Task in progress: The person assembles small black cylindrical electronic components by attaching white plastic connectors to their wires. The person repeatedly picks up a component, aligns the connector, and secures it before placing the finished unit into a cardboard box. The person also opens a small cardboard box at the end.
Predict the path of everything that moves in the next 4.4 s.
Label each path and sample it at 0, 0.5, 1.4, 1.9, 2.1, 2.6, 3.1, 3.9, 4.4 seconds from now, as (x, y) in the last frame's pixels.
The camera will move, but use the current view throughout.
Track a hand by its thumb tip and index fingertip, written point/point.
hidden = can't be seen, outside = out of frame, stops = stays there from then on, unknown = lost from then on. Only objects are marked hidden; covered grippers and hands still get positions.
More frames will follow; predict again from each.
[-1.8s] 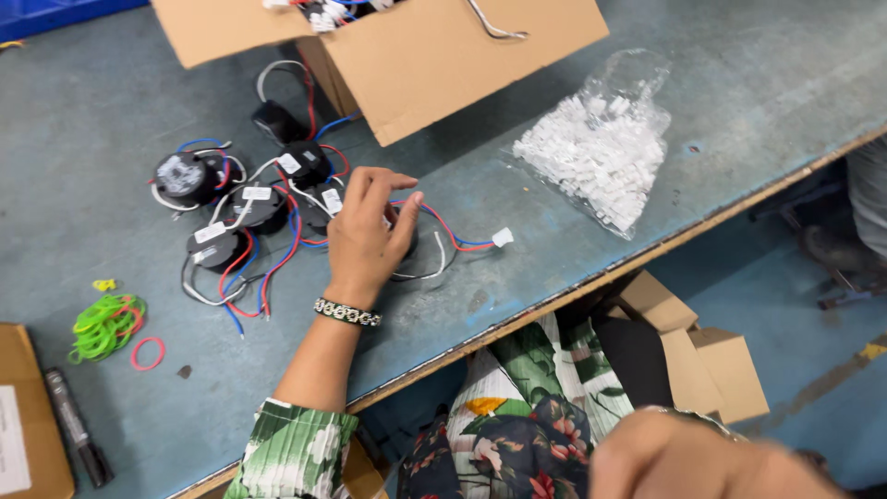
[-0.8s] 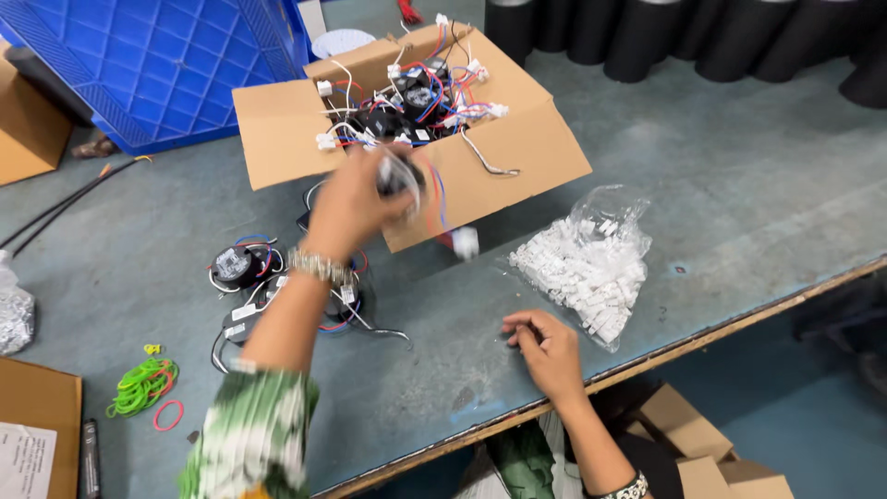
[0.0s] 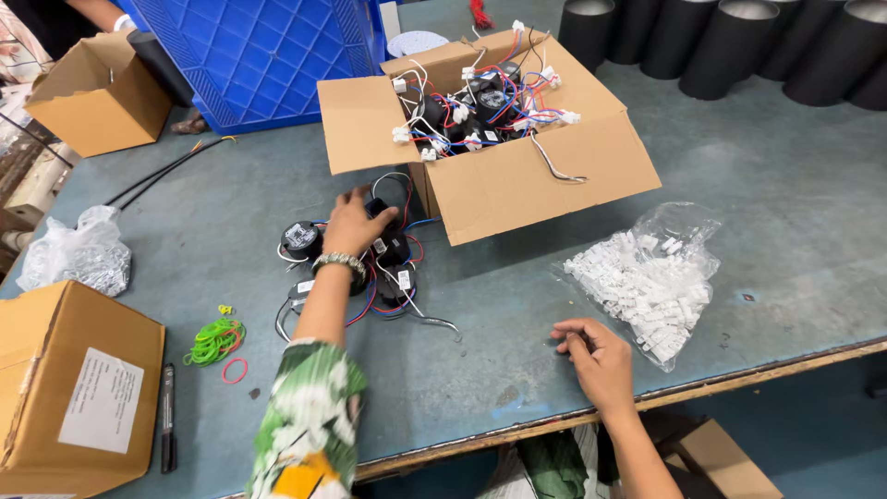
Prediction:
black round component with wires: (380, 212) (455, 275) (468, 304) stops
white plastic connector: hidden hidden hidden hidden hidden hidden hidden (608, 278) (553, 336)
left hand: (393, 214)/(367, 187) (456, 297)/(464, 267) (456, 342)/(476, 296) (529, 389)/(538, 378) (532, 384)/(541, 373) (533, 381)/(539, 370) (528, 364)/(532, 356) (521, 333)/(519, 323) (520, 337)/(520, 326)
right hand: (571, 334)/(560, 325) (574, 330)/(562, 323) (611, 319)/(572, 338) (692, 215)/(685, 221) (656, 260)/(654, 248) (653, 257)/(663, 246) (616, 272)/(624, 265) (603, 299)/(611, 276) (553, 351)/(566, 342)

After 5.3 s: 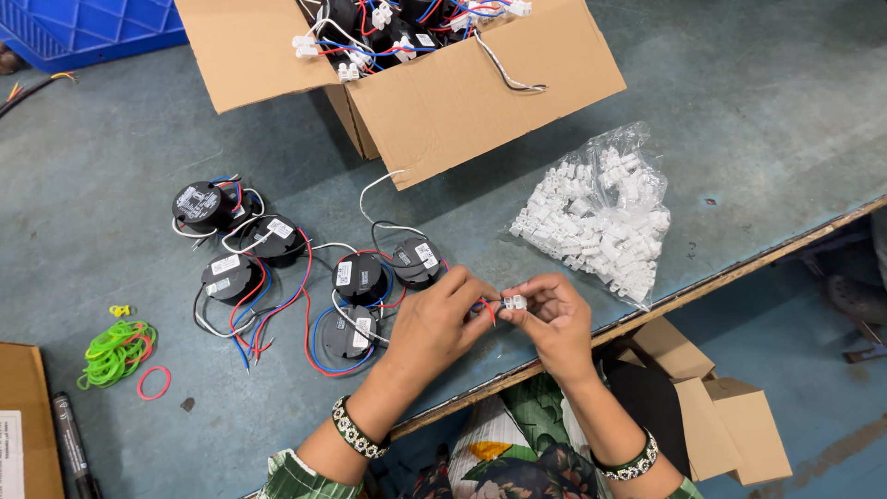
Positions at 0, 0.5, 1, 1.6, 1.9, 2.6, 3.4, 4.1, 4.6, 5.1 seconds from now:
black round component with wires: (417, 262) (417, 262) (417, 262) (417, 262) (417, 262) (417, 262) (417, 262) (417, 262) (412, 262) outside
white plastic connector: (514, 302) (505, 307) (504, 298) (506, 296) (508, 300) (512, 304) (514, 303) (530, 287) (480, 392) (476, 159)
left hand: (492, 315)/(487, 299) (486, 315)/(480, 305) (491, 313)/(484, 286) (469, 293)/(476, 288) (483, 300)/(477, 293) (492, 311)/(481, 309) (492, 311)/(478, 307) (472, 284)/(462, 261) (432, 286)/(431, 239) (429, 45)/outside
right hand: (506, 313)/(523, 291) (497, 311)/(508, 297) (497, 307)/(505, 283) (507, 304)/(498, 286) (506, 305)/(496, 294) (507, 309)/(503, 304) (509, 310)/(507, 300) (543, 289)/(531, 262) (550, 284)/(536, 268) (534, 286)/(527, 268)

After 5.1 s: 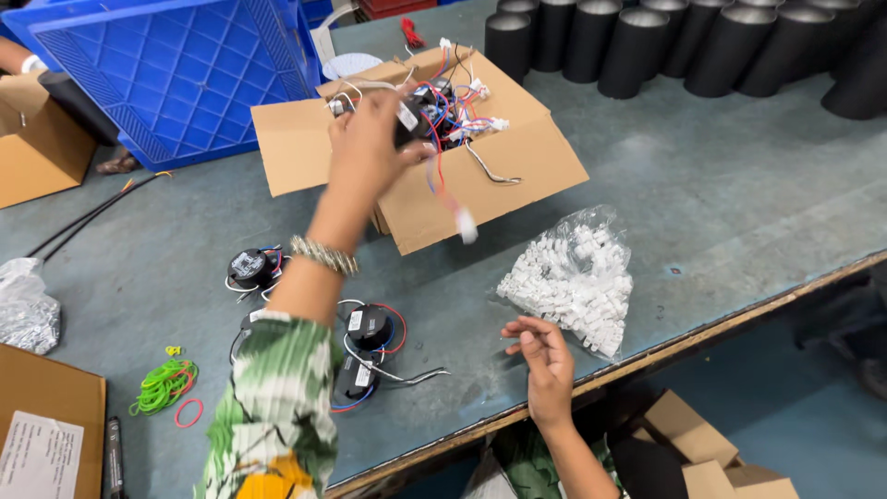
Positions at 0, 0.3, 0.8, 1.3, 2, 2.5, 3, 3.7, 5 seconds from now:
black round component with wires: (407, 122) (388, 120) stops
black round component with wires: (369, 326) (369, 326) (429, 314) (421, 318) (418, 318) (428, 321) (424, 328) hidden (413, 322)
white plastic connector: (466, 226) (451, 158) stops
left hand: (434, 151)/(412, 81) (413, 222)/(409, 196) (442, 322)/(432, 291) (444, 322)/(422, 297) (463, 339)/(467, 326) (456, 353)/(470, 331) (472, 344)/(466, 332) (469, 324)/(472, 314) (479, 343)/(473, 332)
right hand: (526, 335)/(520, 321) (523, 335)/(517, 324) (510, 344)/(502, 339) (489, 360)/(492, 344) (512, 347)/(509, 339) (510, 347)/(505, 342) (527, 330)/(522, 327) (589, 240)/(598, 234) (508, 352)/(502, 342)

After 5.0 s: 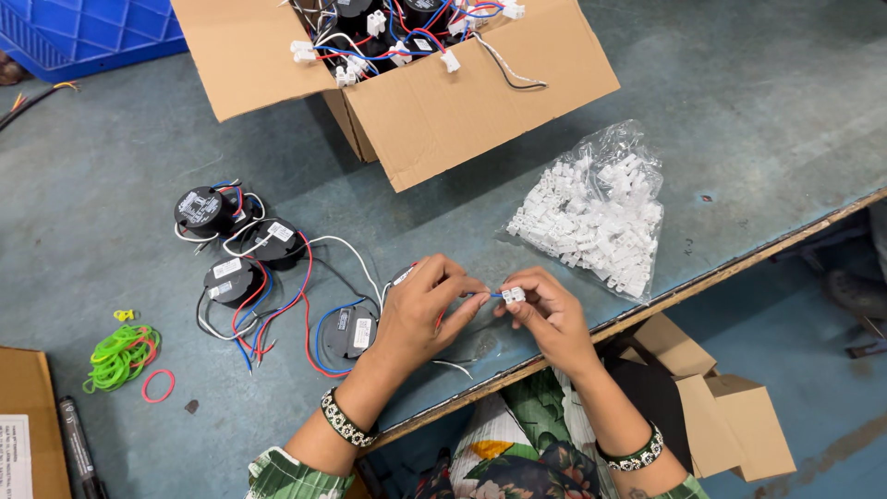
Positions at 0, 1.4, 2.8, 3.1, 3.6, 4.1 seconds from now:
white plastic connector: (513, 295) (522, 284) (493, 307) (499, 307) (502, 308) (516, 270)
left hand: (484, 301)/(477, 289) (464, 291)/(470, 268) (479, 301)/(484, 286) (480, 307)/(480, 296) (491, 309)/(485, 299) (445, 282)/(428, 225)
right hand: (511, 303)/(504, 292) (518, 292)/(516, 272) (496, 314)/(492, 298) (501, 314)/(498, 299) (500, 316)/(500, 302) (530, 286)/(540, 254)

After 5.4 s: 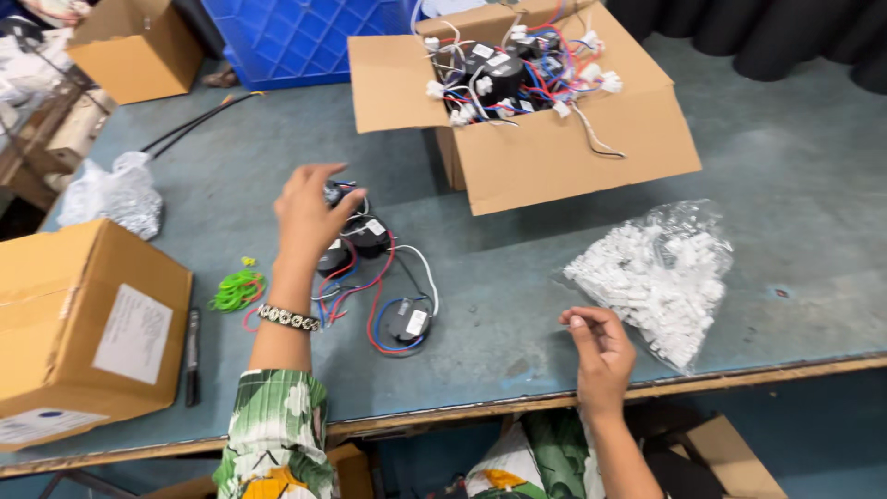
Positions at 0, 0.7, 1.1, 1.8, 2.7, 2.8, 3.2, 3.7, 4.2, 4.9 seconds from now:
black round component with wires: (407, 322) (407, 322) (407, 322) (407, 322) (407, 322) (407, 322) (451, 335) (445, 347) (429, 347) (446, 342)
black round component with printed top: (333, 198) (449, 219) stops
left hand: (363, 194)/(341, 164) (489, 314)/(497, 282) (574, 443)/(562, 439) (557, 411)/(548, 401) (433, 343)/(404, 314) (452, 332)/(432, 285) (455, 369)/(488, 355) (475, 366)/(479, 332) (444, 324)/(436, 316) (481, 366)/(477, 354)
right hand: (575, 319)/(574, 312) (610, 316)/(595, 312) (592, 326)/(594, 323) stops

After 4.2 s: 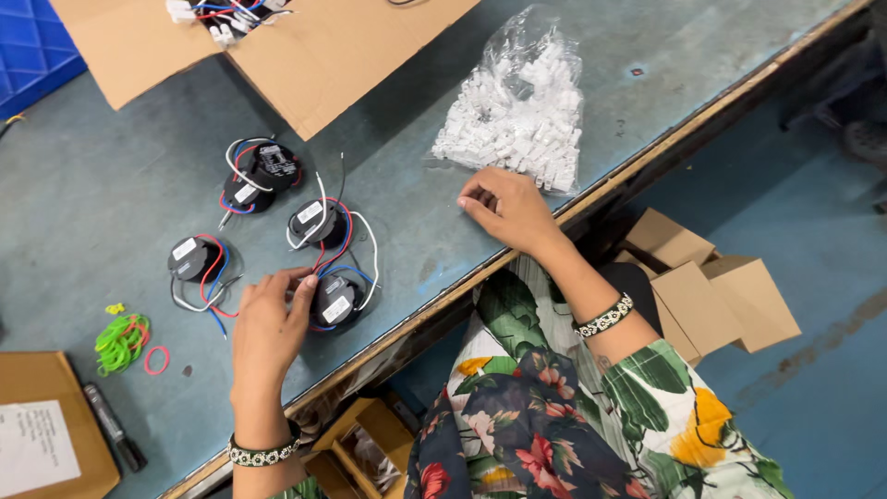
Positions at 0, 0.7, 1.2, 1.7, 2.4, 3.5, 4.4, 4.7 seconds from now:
black round component with wires: (334, 301) (340, 290) (386, 267) (396, 251) (363, 261) (414, 210) (402, 184) (385, 183)
left hand: (315, 279)/(309, 273) (370, 299)/(360, 289) (421, 223)/(413, 195) (458, 219)/(457, 205) (423, 233)/(426, 232) (436, 194)/(391, 174) (429, 199)/(397, 161) (398, 194)/(365, 173)
right hand: (463, 203)/(467, 197) (464, 200)/(469, 195) (464, 195)/(468, 193) (467, 202)/(460, 184) (490, 184)/(489, 182) (454, 223)/(452, 197) (473, 204)/(456, 183) (475, 209)/(458, 204)

